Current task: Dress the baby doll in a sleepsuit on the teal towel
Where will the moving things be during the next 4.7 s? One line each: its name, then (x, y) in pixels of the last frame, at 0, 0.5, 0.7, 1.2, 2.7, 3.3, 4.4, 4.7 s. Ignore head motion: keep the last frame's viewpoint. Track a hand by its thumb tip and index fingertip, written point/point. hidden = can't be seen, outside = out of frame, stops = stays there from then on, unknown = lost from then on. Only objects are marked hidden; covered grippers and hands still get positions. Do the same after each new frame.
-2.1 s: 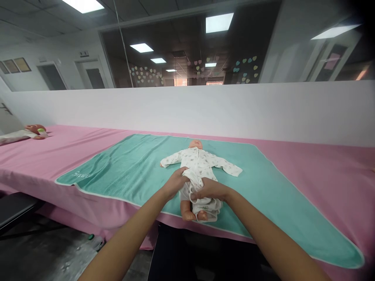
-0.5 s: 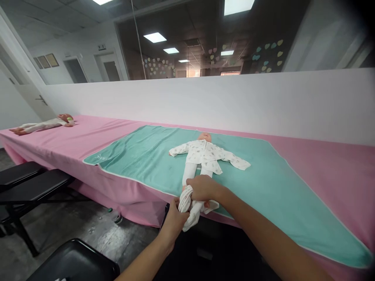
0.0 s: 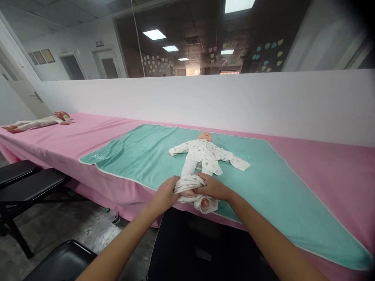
baby doll with white cloth body: (199, 162) (200, 161) (201, 160) (205, 149) stops
white patterned baby pants: (195, 190) (193, 184) (192, 186) (196, 184) (196, 187) (196, 180) (205, 178) (206, 179)
white patterned baby top: (203, 154) (203, 154) (203, 154) (205, 147) (208, 139) stops
left hand: (181, 189)/(182, 181) (185, 183)/(186, 169) (182, 174)/(186, 173) (198, 160)/(200, 150) (196, 180)/(197, 180) (186, 162)/(192, 155) (191, 157)/(191, 158) (201, 160)/(200, 161)
right hand: (194, 190)/(194, 185) (197, 177)/(194, 173) (195, 178)/(195, 174) (203, 166)/(205, 160) (208, 181)/(206, 175) (213, 171)/(215, 169) (220, 160)/(223, 167) (216, 159)/(215, 164)

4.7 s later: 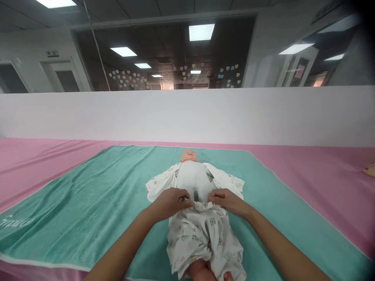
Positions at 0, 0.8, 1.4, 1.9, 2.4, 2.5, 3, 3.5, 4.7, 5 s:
baby doll with white cloth body: (195, 188) (195, 188) (195, 188) (195, 188) (195, 188) (195, 188) (197, 176) stops
white patterned baby pants: (203, 233) (204, 236) (198, 222) (195, 198) (195, 205) (197, 207) (197, 205) (194, 210) (193, 201) (196, 200)
left hand: (192, 205)/(190, 205) (203, 204)/(194, 205) (173, 194)/(173, 193) (180, 171)/(178, 171) (184, 184)/(186, 175) (183, 184)/(185, 174) (189, 186)/(192, 180) (189, 181)/(191, 179) (181, 167)/(180, 171) (181, 166)/(180, 169)
right hand: (212, 199)/(211, 205) (204, 206)/(211, 205) (216, 194)/(217, 197) (208, 172)/(211, 176) (208, 185)/(201, 177) (209, 185)/(200, 176) (203, 178)/(198, 178) (200, 184)/(197, 181) (203, 171)/(204, 176) (204, 166)/(206, 173)

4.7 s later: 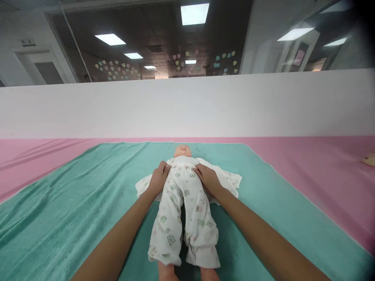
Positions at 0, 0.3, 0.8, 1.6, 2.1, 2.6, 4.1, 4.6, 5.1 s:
baby doll with white cloth body: (183, 176) (183, 176) (183, 176) (186, 172) (187, 172) (186, 171) (189, 178) (189, 175) (189, 181)
white patterned baby pants: (184, 203) (185, 200) (185, 203) (187, 201) (188, 200) (186, 200) (192, 201) (192, 196) (193, 205)
left hand: (169, 167)/(169, 171) (170, 165)/(170, 168) (174, 185)/(177, 179) (176, 172)/(179, 168) (177, 170)/(178, 171) (176, 169)/(177, 169) unknown
right hand: (194, 170)/(196, 175) (197, 163)/(199, 171) (200, 180)/(199, 178) (196, 175)/(193, 167) (195, 172)/(192, 168) (195, 174)/(192, 167) (205, 211)/(198, 204) unknown

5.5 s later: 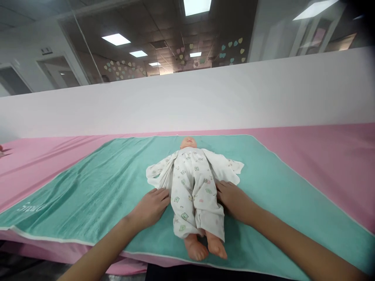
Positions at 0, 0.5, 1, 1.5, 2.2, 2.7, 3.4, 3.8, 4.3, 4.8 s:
white patterned baby top: (192, 162) (193, 163) (192, 161) (192, 164) (192, 169) stops
left hand: (167, 202)/(171, 204) (167, 166)/(167, 160) (173, 152)/(171, 157) (185, 159)/(191, 158) (185, 152)/(185, 150) (188, 145)/(188, 148) (190, 146)/(188, 149) (189, 147)/(186, 149) (190, 148)/(188, 148) (191, 148)/(189, 147)
right hand: (220, 200)/(214, 198) (222, 158)/(226, 162) (221, 157)/(222, 158) (205, 167)/(196, 167) (199, 153)/(199, 154) (193, 144)/(191, 149) (191, 144)/(191, 147) (190, 145)/(191, 147) (191, 144)/(193, 147) (189, 151)/(190, 147)

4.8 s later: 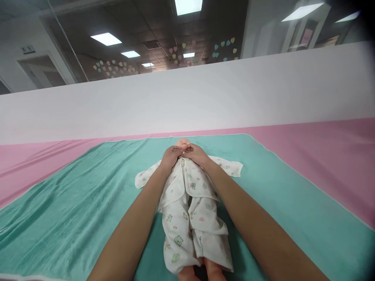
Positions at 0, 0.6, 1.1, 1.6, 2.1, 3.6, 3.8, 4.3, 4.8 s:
left hand: (185, 152)/(182, 150) (181, 152)/(177, 148) (181, 156)/(180, 154) (180, 164)/(183, 161) (181, 159)/(181, 161) (185, 159)/(185, 158) (185, 158)/(186, 159) (182, 161)/(184, 157) (183, 162)/(183, 157)
right hand: (183, 155)/(183, 150) (183, 156)/(182, 151) (184, 156)/(179, 153) (182, 164)/(187, 165) (186, 161)/(188, 163) (188, 159)/(190, 160) (186, 163)/(189, 159) stops

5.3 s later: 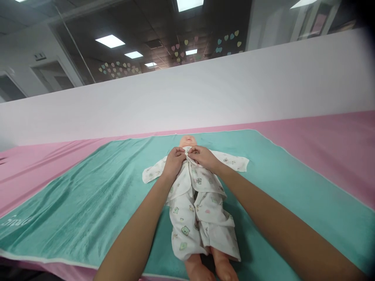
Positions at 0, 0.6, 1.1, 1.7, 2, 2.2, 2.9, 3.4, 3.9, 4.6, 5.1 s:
left hand: (187, 157)/(184, 152) (185, 155)/(189, 151) (188, 147)/(189, 151) (189, 149)/(189, 152) (186, 149)/(188, 146) (187, 149)/(189, 147) (189, 147)/(189, 149) (182, 149)/(189, 149) (176, 166)/(181, 165) (186, 194)/(187, 197) (187, 169)/(189, 170)
right hand: (189, 156)/(190, 157) (191, 157)/(192, 158) (191, 150)/(189, 147) (192, 149)/(190, 146) (192, 149)/(190, 145) (191, 149)/(191, 146) (192, 149)/(193, 147) (195, 149)/(190, 149) (199, 184)/(196, 176) (201, 185)/(198, 188) (191, 174)/(194, 172)

